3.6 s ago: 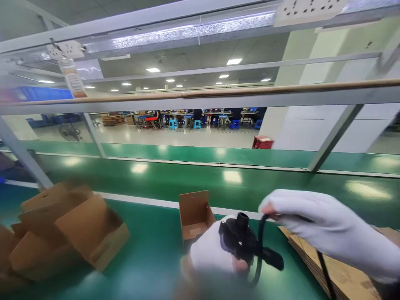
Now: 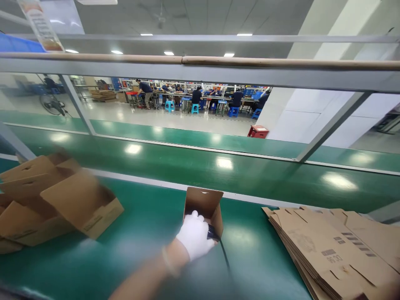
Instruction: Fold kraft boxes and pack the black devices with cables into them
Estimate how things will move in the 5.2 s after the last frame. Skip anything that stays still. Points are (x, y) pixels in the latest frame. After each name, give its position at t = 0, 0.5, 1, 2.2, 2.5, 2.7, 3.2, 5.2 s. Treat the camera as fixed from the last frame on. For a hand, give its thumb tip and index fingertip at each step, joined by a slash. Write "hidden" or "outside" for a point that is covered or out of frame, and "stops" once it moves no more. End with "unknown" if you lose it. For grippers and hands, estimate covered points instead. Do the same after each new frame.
kraft cardboard box: (205, 213) (197, 212) (195, 212) (183, 198) (189, 187) (195, 188) (208, 164) hidden
black device with cable: (210, 231) (211, 226) hidden (197, 220) (194, 214) (194, 211) (196, 170) hidden
left hand: (219, 242)/(206, 232) (218, 240)/(206, 226) (203, 224)/(203, 222) (193, 245)/(189, 212) (194, 234)/(194, 199) (195, 231)/(194, 198) (195, 182)/(187, 170) unknown

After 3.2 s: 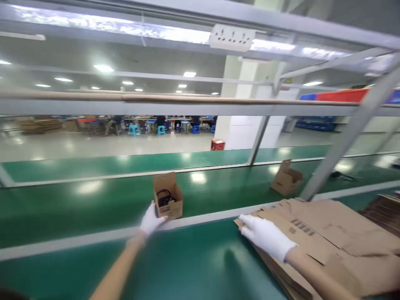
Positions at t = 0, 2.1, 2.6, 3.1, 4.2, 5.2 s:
kraft cardboard box: (168, 198) hidden hidden outside stops
black device with cable: (166, 198) hidden hidden hidden (46, 213) (46, 213)
kraft cardboard box: (284, 233) hidden hidden (267, 246) (243, 278) (238, 285)
right hand: (245, 228)/(240, 221) (301, 254)/(299, 242) (281, 219)/(279, 210) (258, 214)/(261, 211) (261, 201)/(242, 203) (254, 257)/(236, 238)

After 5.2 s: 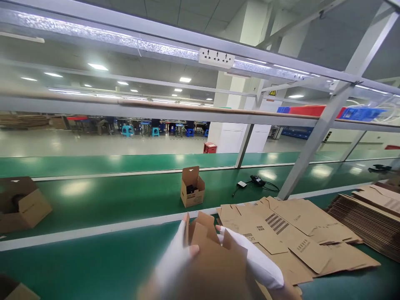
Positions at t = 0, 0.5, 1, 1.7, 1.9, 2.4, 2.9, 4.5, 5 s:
kraft cardboard box: (212, 262) (196, 280) (196, 276) outside outside (182, 287) (173, 248) (128, 233) (128, 233)
black device with cable: (258, 181) (258, 181) (258, 181) (258, 181) (258, 181) (258, 181) (258, 181) (194, 201) (141, 229)
left hand: (197, 247)/(192, 216) (185, 261)/(186, 245) outside/(194, 278) outside/(190, 293) outside/(192, 292) (168, 253)/(171, 237) (164, 233)/(162, 219) unknown
right hand: (225, 237)/(214, 225) (214, 293)/(209, 275) (224, 259)/(212, 250) (215, 295)/(193, 272) outside/(199, 288) (207, 246)/(198, 225) (202, 247)/(191, 246) (201, 203)/(193, 204) (222, 278)/(210, 264)

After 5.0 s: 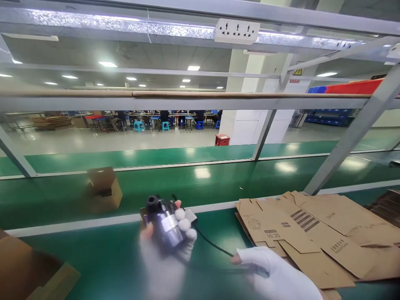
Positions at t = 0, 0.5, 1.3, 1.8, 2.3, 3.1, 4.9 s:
kraft cardboard box: (146, 222) (146, 222) (146, 222) (167, 231) (169, 231) (164, 232) (176, 231)
black device with cable: (165, 225) (190, 234) (182, 231) (142, 234) (143, 238) (162, 244) (156, 235)
left hand: (156, 222)/(175, 204) (207, 252)/(206, 223) (195, 251)/(174, 201) (152, 245)/(150, 221) (153, 247)/(150, 223) (167, 247)/(169, 223) (173, 265)/(166, 219)
right hand: (248, 277)/(234, 262) (229, 222)/(221, 220) (203, 231)/(191, 204) (160, 230)/(160, 226) (158, 241)/(162, 235) unknown

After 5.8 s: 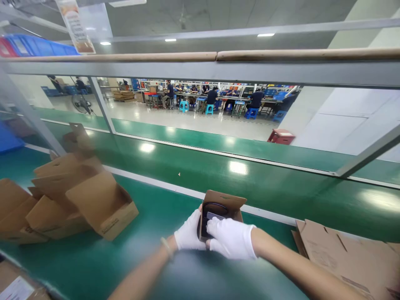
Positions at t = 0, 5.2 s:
kraft cardboard box: (220, 220) (102, 149)
left hand: (212, 246)/(211, 208) (296, 262)/(258, 194)
right hand: (210, 239)/(213, 233) (377, 272)/(347, 228)

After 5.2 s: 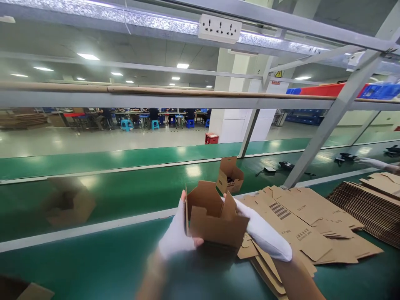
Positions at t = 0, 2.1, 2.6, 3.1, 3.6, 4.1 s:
kraft cardboard box: (214, 222) hidden hidden (172, 220) (184, 222) (178, 218)

